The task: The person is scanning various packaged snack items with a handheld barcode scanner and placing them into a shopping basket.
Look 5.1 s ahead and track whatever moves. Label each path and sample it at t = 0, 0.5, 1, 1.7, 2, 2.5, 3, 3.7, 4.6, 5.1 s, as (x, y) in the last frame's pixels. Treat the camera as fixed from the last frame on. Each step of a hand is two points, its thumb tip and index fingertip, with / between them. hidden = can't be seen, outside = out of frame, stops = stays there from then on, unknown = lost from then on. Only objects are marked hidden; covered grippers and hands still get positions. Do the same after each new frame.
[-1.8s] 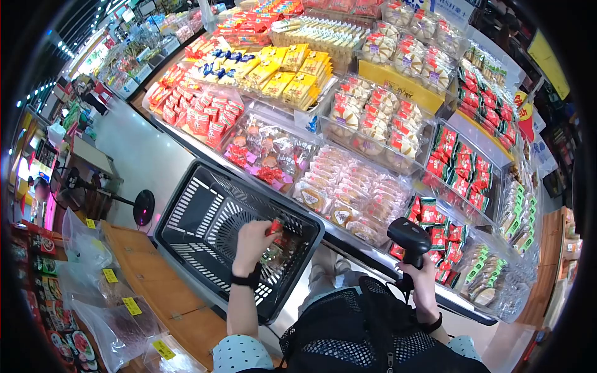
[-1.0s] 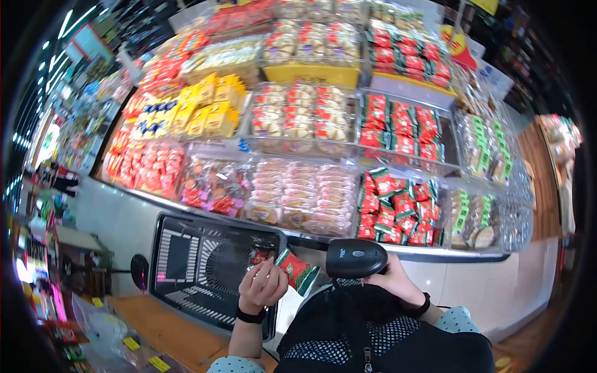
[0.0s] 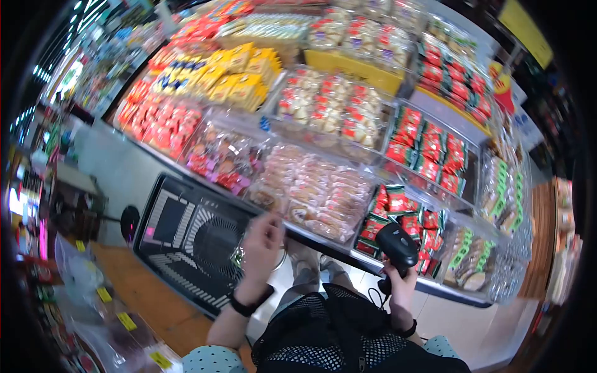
black handheld barcode scanner: (396, 247) (333, 262) (328, 274) (371, 299) (422, 288) (449, 269) (395, 254) (321, 237) (354, 245) (420, 271)
red and green snack packet: (255, 240) (255, 240) (239, 244) (315, 291) (380, 270) (415, 252) hidden hidden hidden hidden
small clear-wrapped snack: hidden hidden hidden hidden hidden hidden hidden hidden (199, 238) (371, 224)
left hand: (280, 226)/(276, 215) (251, 246)/(244, 239) (235, 239)/(234, 236) (323, 299)/(310, 276) (382, 276)/(372, 255) (422, 256)/(416, 247) (312, 278)/(317, 269) (245, 236)/(242, 230) (186, 231)/(206, 218) (360, 219)/(370, 213)
right hand: (387, 261)/(391, 253) (325, 279)/(329, 270) (318, 289)/(328, 280) (366, 319)/(372, 287) (417, 306)/(424, 277) (444, 285)/(451, 262) (391, 272)/(390, 263) (313, 253)/(318, 244) (348, 263)/(349, 252) (420, 286)/(427, 267)

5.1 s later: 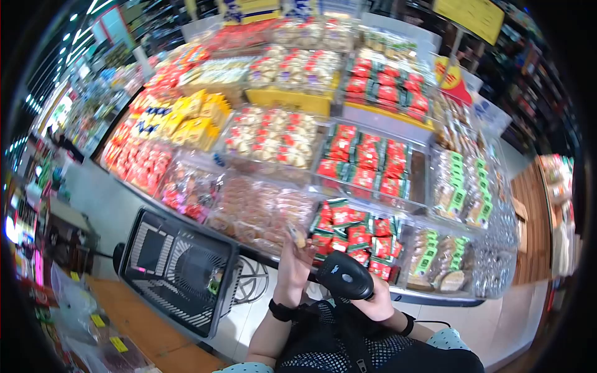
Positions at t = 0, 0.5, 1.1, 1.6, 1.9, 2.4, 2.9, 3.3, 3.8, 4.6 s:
black handheld barcode scanner: (346, 277) (422, 274) (461, 294) (470, 305) (433, 272) (269, 293) (231, 278) (236, 271) (257, 287) (458, 287)
small clear-wrapped snack: (298, 237) (418, 243) (464, 266) hidden hidden hidden hidden hidden hidden hidden
small clear-wrapped snack: hidden hidden hidden hidden hidden hidden hidden hidden (150, 290) (445, 260)
left hand: (285, 234)/(296, 227) (408, 233)/(417, 230) (463, 257)/(463, 257) (480, 260)/(481, 263) (421, 257)/(429, 257) (171, 273)/(177, 267) (228, 268)/(223, 263) (225, 262)/(212, 257) (144, 305)/(144, 269) (445, 256)/(449, 255)
right hand: (349, 292)/(353, 272) (426, 286)/(433, 272) (463, 295)/(471, 285) (466, 311)/(474, 305) (429, 283)/(439, 271) (283, 298)/(277, 283) (244, 288)/(233, 271) (250, 285)/(241, 265) (261, 301)/(259, 284) (455, 300)/(459, 284)

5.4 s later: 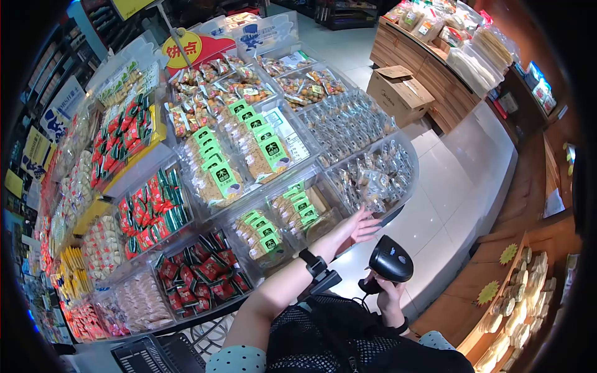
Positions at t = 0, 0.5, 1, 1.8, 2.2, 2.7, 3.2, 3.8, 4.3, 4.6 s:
black handheld barcode scanner: (391, 261) (307, 269) (190, 336) (161, 353) (158, 354) (151, 359) (166, 362) (189, 335) (293, 265) (315, 249)
round pastry in green-labelled wrapper: hidden hidden hidden (185, 365) (184, 366) outside (159, 351) (193, 326) (261, 273) (286, 256)
left hand: (363, 203)/(372, 213) (250, 282)/(268, 273) outside (183, 369)/(177, 369) (180, 370)/(176, 370) outside (139, 365)/(136, 362) (165, 344)/(158, 339) (224, 269)/(227, 268) (274, 252)/(266, 241)
right hand: (375, 277)/(382, 259) (301, 290)/(301, 264) (202, 349)/(196, 342) (169, 364)/(166, 356) (165, 363)/(161, 352) outside/(156, 362) outside/(167, 361) (191, 353)/(189, 339) (285, 277)/(281, 269) (308, 261)/(302, 254)

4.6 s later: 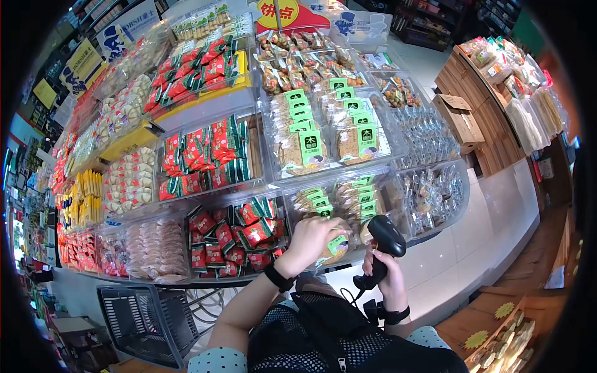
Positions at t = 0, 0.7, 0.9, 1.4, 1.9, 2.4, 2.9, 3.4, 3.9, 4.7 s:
black handheld barcode scanner: (385, 239) (325, 247) (270, 259) (154, 291) (138, 300) (139, 305) (166, 317) (204, 324) (346, 276) (340, 272)
round pastry in green-labelled wrapper: (332, 242) (322, 244) (320, 248) (320, 248) (320, 248) (320, 248) (320, 248) (320, 248) (320, 248) hidden
round pastry in green-labelled wrapper: (164, 321) (164, 321) (164, 321) (164, 321) (160, 317) (127, 321) (116, 331) (142, 313) (272, 275) (305, 249)
left hand: (344, 231)/(337, 218) (282, 263)/(281, 247) (171, 280)/(161, 269) (144, 321)/(145, 320) (166, 321)/(165, 319) (134, 321)/(128, 323) (123, 316)/(123, 307) (158, 296)/(167, 297) (265, 260)/(265, 250) (324, 268)/(317, 252)
right hand: (377, 249)/(369, 240) (313, 261)/(311, 250) (262, 274)/(262, 263) (160, 308)/(161, 300) (143, 314)/(144, 308) (144, 321)/(142, 312) (171, 337)/(163, 315) (208, 343)/(207, 326) (340, 300)/(328, 282) (334, 289)/(325, 281)

